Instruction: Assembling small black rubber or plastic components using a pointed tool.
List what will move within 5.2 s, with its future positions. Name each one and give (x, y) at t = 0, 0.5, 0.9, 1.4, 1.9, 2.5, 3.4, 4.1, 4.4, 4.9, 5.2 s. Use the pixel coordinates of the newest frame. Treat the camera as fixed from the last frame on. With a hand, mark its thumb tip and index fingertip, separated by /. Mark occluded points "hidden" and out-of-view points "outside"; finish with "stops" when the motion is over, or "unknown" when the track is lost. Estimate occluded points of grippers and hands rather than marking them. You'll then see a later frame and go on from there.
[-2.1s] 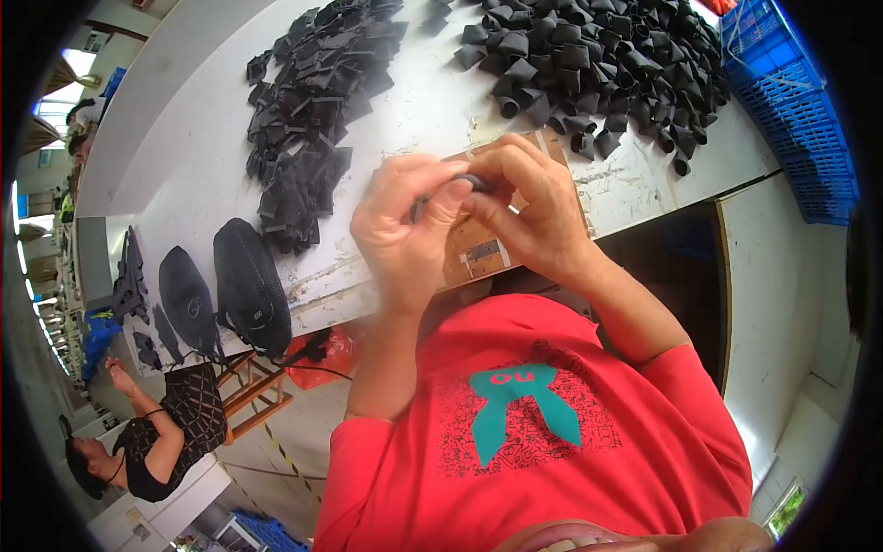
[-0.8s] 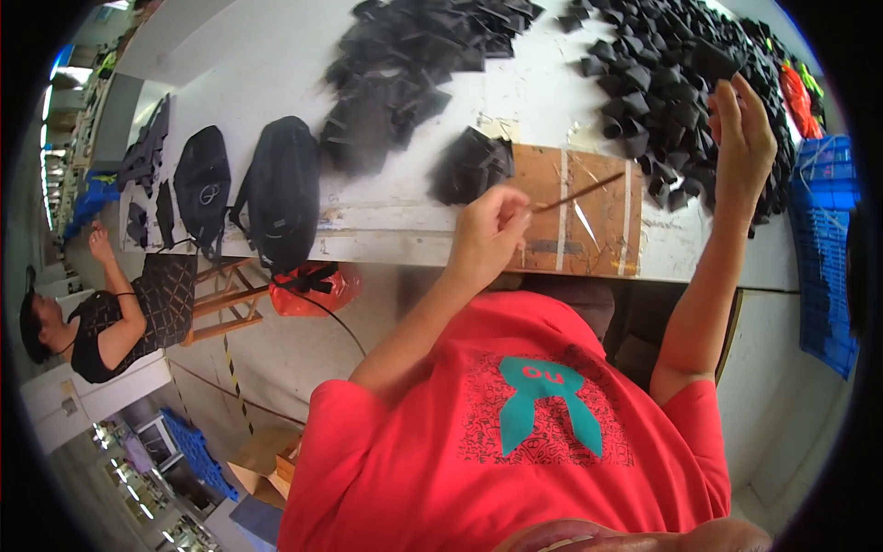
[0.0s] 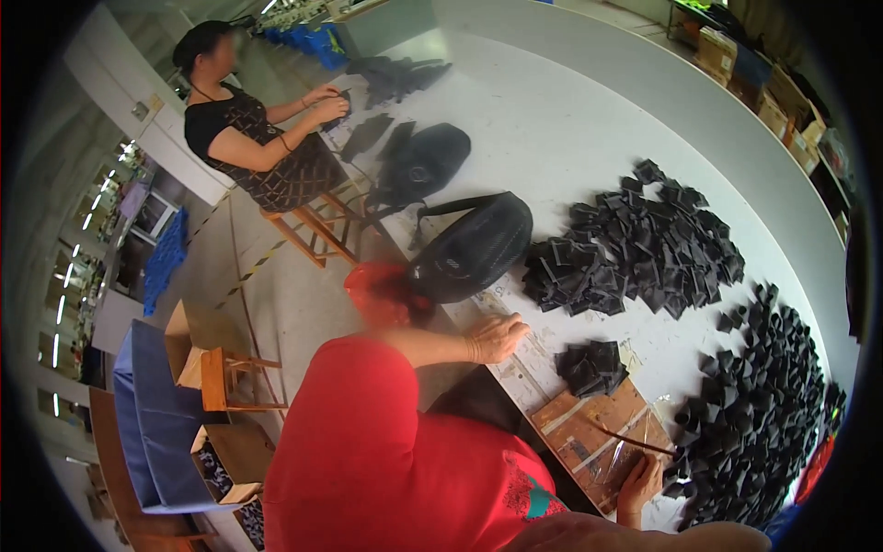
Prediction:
left hand: (516, 340)/(523, 330) (517, 346)/(525, 333) (520, 345)/(522, 333) (527, 347)/(525, 333) (531, 338)/(526, 329) (527, 338)/(525, 329) (517, 332)/(522, 321) (502, 329)/(509, 310) (508, 330)/(515, 316) (582, 380)/(585, 363) (567, 367)/(573, 366)
right hand: (645, 461)/(646, 458) (641, 464)/(641, 460) (639, 437)/(638, 435) (631, 438)/(631, 435) (656, 454)/(658, 454) (654, 454)/(658, 449) (653, 452)/(654, 452) (646, 462)/(650, 462) stops

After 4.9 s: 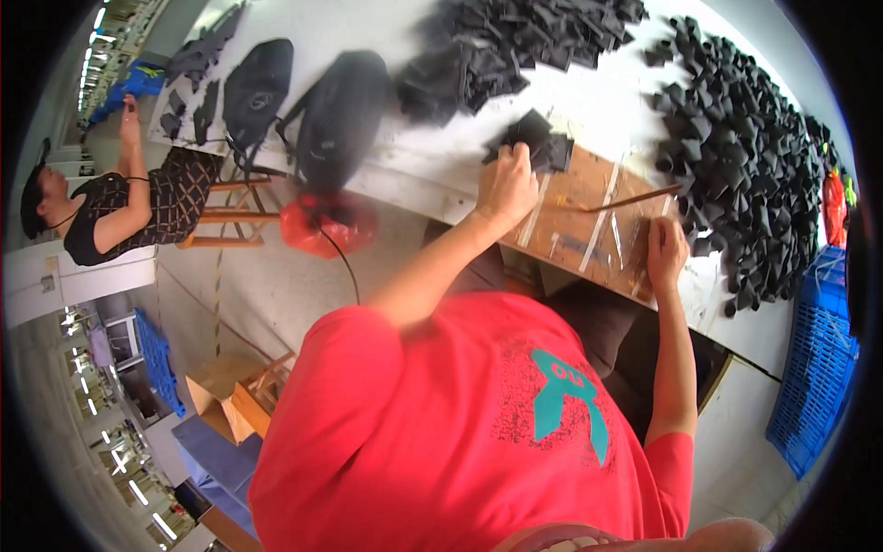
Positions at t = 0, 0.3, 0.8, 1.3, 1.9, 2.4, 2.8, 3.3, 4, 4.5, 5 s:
black fabric sleeve piece: hidden (525, 146) (539, 180) (519, 191) (526, 200) (545, 188) (592, 228) (606, 266) (643, 196) (637, 172) (639, 194)
left hand: (531, 174)/(522, 157) (506, 170)/(512, 166) (514, 179)/(531, 177) (499, 190)/(503, 189) (525, 215)/(526, 214) (539, 200)/(535, 191) (572, 227)/(575, 221) (600, 241)/(624, 226) (637, 184)/(639, 157) (613, 144)/(619, 142) (621, 175)/(625, 164)
right hand: (655, 225)/(657, 225) (652, 231)/(654, 227) (556, 203)/(545, 204) (532, 191)/(525, 193) (539, 214)/(545, 210) (560, 207)/(560, 203) (599, 229)/(595, 233) (633, 243)/(619, 260) (656, 175)/(638, 190) (636, 201)/(658, 186) (645, 209)/(656, 205)

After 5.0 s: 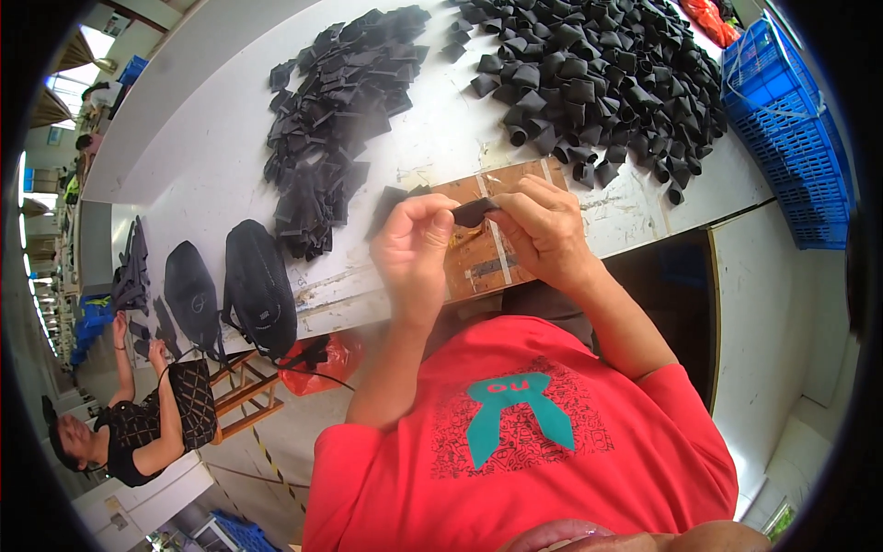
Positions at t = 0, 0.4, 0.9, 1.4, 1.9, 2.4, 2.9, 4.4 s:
black fabric sleeve piece: hidden hidden hidden (389, 244) (474, 273) (477, 276) (467, 255) (474, 213)
left hand: (445, 212)/(444, 199) (470, 204)/(466, 196) (369, 231)/(360, 228) (363, 239)/(362, 228) (440, 264)/(448, 259) (456, 263)/(461, 263) (463, 261)/(461, 259) (455, 209)/(454, 202)
right hand: (492, 216)/(497, 206) (496, 205)/(496, 196) (535, 233)/(525, 243) (449, 271)/(453, 282) (479, 244)/(469, 245) (478, 256)/(478, 246) (480, 259)/(480, 254) (517, 206)/(518, 222)

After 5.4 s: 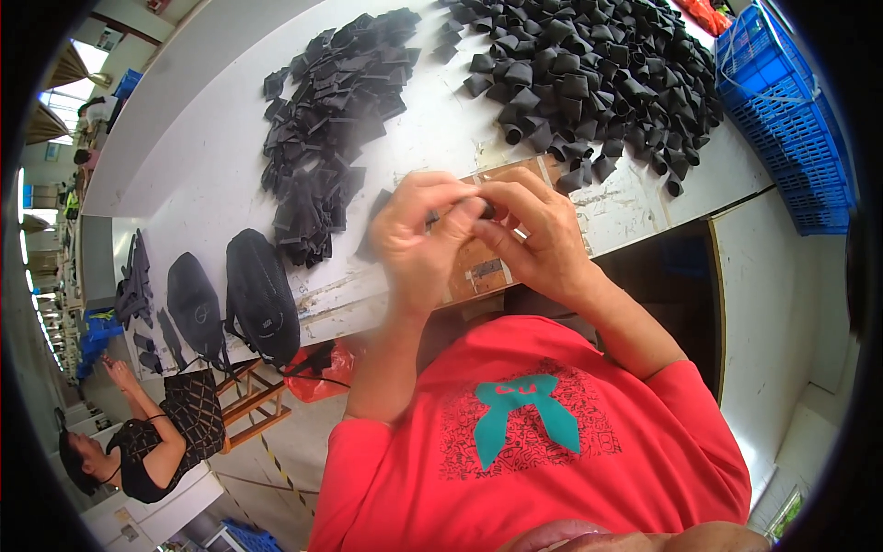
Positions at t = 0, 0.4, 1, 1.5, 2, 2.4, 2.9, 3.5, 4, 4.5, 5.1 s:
black fabric sleeve piece: (476, 210) (461, 210) (526, 125) hidden hidden hidden hidden hidden hidden hidden hidden
black fabric sleeve piece: hidden hidden hidden hidden (451, 254) (441, 258) (433, 260) (439, 264) (471, 257) (483, 213) (473, 214)
left hand: (471, 204)/(464, 190) (425, 212)/(428, 204) (426, 199)/(426, 193) (430, 202)/(422, 203) (438, 267)/(447, 259) (418, 270)/(416, 258) (417, 269)/(420, 266) (442, 270)/(442, 269) (459, 266)/(455, 245) (445, 207)/(463, 179) (455, 211)/(459, 180)
right hand: (481, 222)/(482, 200) (486, 213)/(486, 198) (543, 137)/(529, 142) (529, 229)/(519, 244) (463, 242)/(455, 257) (449, 242)/(443, 246) (439, 242)/(433, 247) (446, 268)/(448, 260) (482, 260)/(478, 261) (487, 177)/(492, 208) (475, 188)/(487, 216)

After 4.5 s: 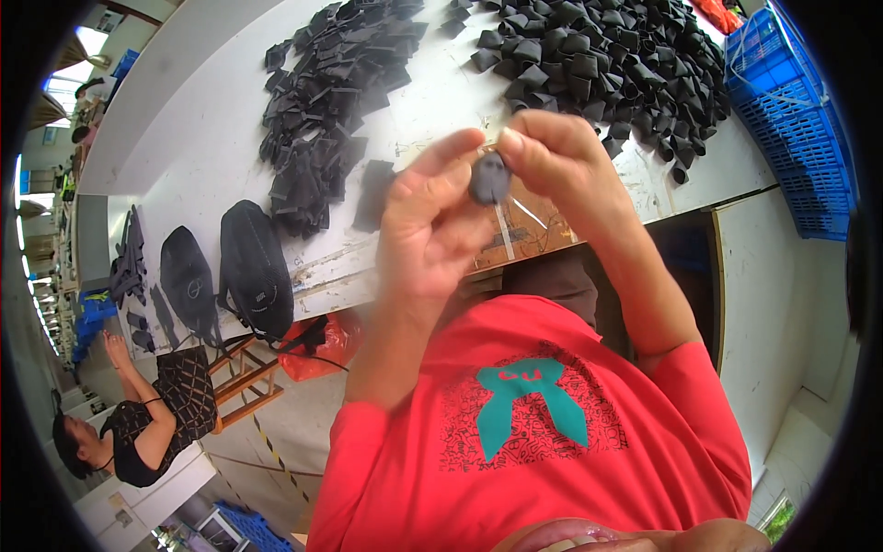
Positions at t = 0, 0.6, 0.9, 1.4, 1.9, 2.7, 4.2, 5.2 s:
black fabric sleeve piece: (490, 178) (478, 180) (483, 178) (460, 170) (459, 173) (578, 10) hidden hidden
black fabric sleeve piece: hidden hidden hidden hidden hidden hidden (485, 215) (482, 232)
left hand: (450, 170)/(470, 142) (460, 176)/(465, 145) (469, 166)/(475, 142) (416, 171)/(426, 163) (422, 174)/(432, 169) (389, 174)/(386, 171) (472, 240)/(472, 237) (467, 231)/(464, 219)
right hand: (496, 141)/(498, 174) (482, 153)/(493, 183) (491, 179)/(504, 158) (482, 181)/(496, 168) (482, 174)/(493, 168) (586, 68)/(559, 81) (497, 212)/(497, 204) (501, 217)/(501, 235)

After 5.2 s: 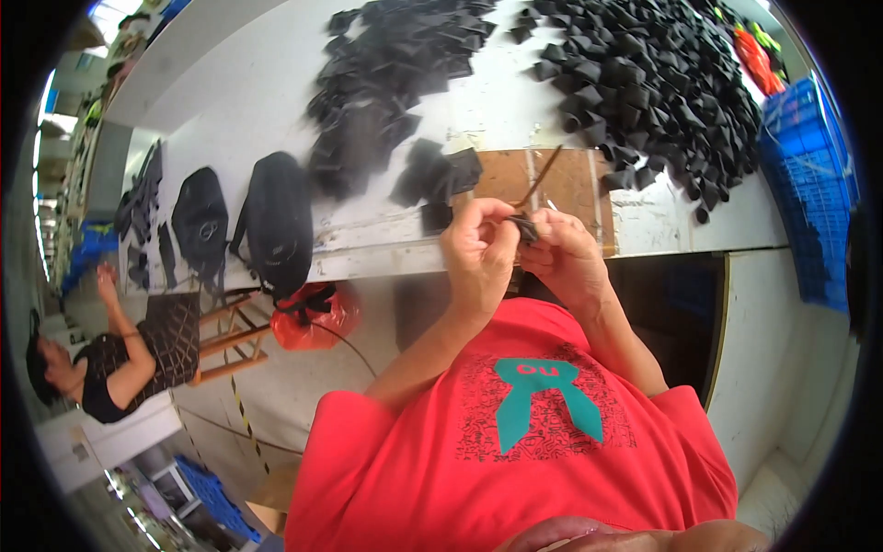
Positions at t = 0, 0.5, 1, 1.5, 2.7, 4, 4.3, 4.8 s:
black fabric sleeve piece: (523, 228) (564, 167) (584, 164) (536, 148) (537, 171) hidden hidden hidden
black fabric sleeve piece: hidden hidden hidden hidden hidden hidden (479, 163) (529, 225)
left hand: (508, 224)/(509, 212) (544, 149)/(542, 149) (577, 161)/(573, 143) (502, 143)/(511, 140) (530, 166)/(534, 154) (424, 145)/(424, 148) (455, 154)/(459, 159) (493, 197)/(493, 199)
right hand: (545, 217)/(540, 233) (572, 144)/(570, 165) (595, 134)/(583, 135) (556, 163)/(557, 145) (545, 180)/(553, 172) (529, 230)/(523, 241) (520, 228)/(525, 221) (559, 209)/(559, 204)

